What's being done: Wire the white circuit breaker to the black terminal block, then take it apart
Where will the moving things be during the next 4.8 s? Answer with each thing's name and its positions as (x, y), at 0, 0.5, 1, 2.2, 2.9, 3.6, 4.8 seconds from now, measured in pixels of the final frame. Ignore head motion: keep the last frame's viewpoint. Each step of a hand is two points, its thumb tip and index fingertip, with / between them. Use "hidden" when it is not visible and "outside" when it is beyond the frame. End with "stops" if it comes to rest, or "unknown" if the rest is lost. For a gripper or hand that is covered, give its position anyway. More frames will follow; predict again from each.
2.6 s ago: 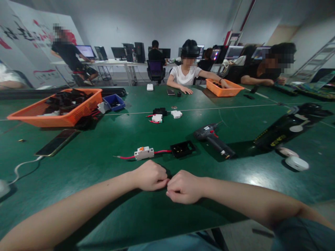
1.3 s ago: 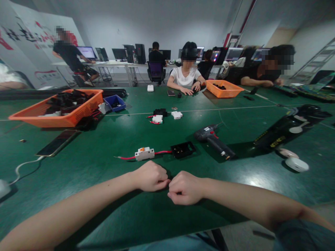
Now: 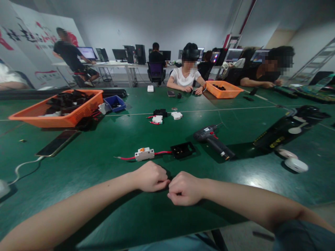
left hand: (168, 183)/(159, 183) (168, 183)/(158, 187) (170, 221)/(159, 216) (168, 204)/(160, 205) (169, 203)/(160, 205) (168, 203)/(159, 205) (171, 207)/(162, 207)
right hand: (169, 197)/(182, 200) (169, 196)/(182, 199) (170, 211)/(182, 206) (169, 199)/(181, 203) (169, 198)/(181, 202) (168, 198)/(181, 203) (169, 192)/(180, 203)

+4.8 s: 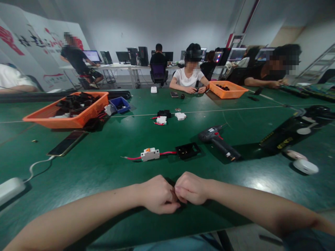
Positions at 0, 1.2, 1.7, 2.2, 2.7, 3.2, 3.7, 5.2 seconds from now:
left hand: (177, 206)/(168, 206) (179, 157)/(184, 154) (152, 133)/(161, 131) unknown
right hand: (176, 192)/(187, 203) (174, 200)/(187, 201) stops

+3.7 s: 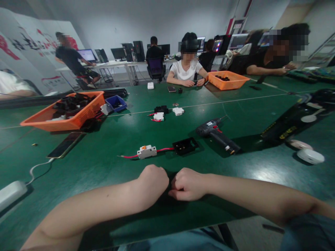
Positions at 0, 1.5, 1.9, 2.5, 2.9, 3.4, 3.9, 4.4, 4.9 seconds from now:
wired breaker and terminal block assembly: (155, 151) (155, 151) (184, 147) (182, 140) (170, 133) (151, 129) (129, 131) (124, 129) (124, 129)
left hand: (163, 184)/(162, 182) (176, 158)/(179, 146) (176, 156)/(178, 145) (175, 150)/(176, 144) (169, 142)/(165, 139) (150, 137)/(145, 137) (129, 136)/(124, 138) (125, 133)/(120, 136) (124, 133)/(120, 136)

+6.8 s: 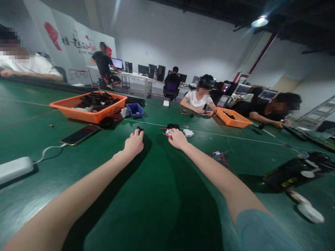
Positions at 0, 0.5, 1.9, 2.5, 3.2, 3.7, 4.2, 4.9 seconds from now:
short red wire: (167, 136) (167, 138) (168, 191) stops
white circuit breaker: (169, 132) (169, 132) (169, 132) (171, 135) (179, 180) stops
longer red wire: (164, 129) (164, 129) (164, 129) (164, 129) (164, 129) (163, 129) (171, 141) (187, 165)
left hand: (141, 142)/(144, 133) (139, 142)/(144, 132) (137, 139)/(137, 129) (140, 140)/(138, 130) (140, 142)/(138, 131) (139, 142)/(140, 130) (139, 142)/(140, 130) (140, 139)/(141, 135)
right hand: (169, 138)/(168, 134) (166, 139)/(166, 135) (168, 176)/(169, 173) (170, 142)/(170, 136) (173, 162)/(172, 161) (162, 132)/(162, 129) unknown

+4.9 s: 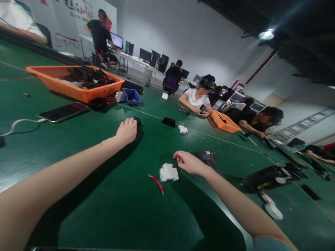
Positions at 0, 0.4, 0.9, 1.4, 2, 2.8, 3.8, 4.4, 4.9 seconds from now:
wired breaker and terminal block assembly: (137, 122) (138, 123) (138, 123) (138, 127) (139, 129) (141, 129) (141, 131) stops
longer red wire: (178, 160) (181, 169) (181, 169) (181, 169) hidden hidden hidden hidden hidden
black terminal block: (169, 122) (169, 122) (168, 121) (166, 130) (177, 158) stops
left hand: (134, 127)/(136, 124) (135, 129)/(136, 124) (137, 127)/(136, 122) (138, 129)/(137, 123) (145, 130)/(141, 125) (147, 131)/(143, 124) (148, 133)/(141, 128) (144, 132)/(141, 129) (146, 133)/(140, 134)
right hand: (180, 162)/(174, 159) (176, 144)/(174, 143) (169, 122)/(172, 117) (167, 132)/(170, 129) (176, 162)/(176, 152) stops

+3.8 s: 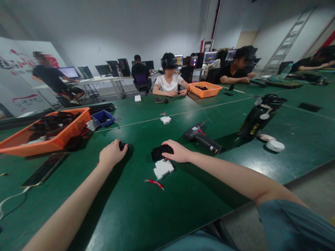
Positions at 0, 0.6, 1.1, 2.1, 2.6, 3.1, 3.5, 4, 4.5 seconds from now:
wired breaker and terminal block assembly: (121, 146) (121, 147) (120, 148) (144, 127) (155, 121) (156, 123) (155, 121) (148, 126) (145, 128)
left hand: (128, 145)/(121, 143) (124, 146)/(121, 144) (125, 146)/(122, 148) (146, 126)/(146, 127) (158, 120)/(157, 122) (161, 122)/(157, 124) (160, 120)/(156, 123) (147, 130)/(149, 129) (144, 137)/(148, 132)

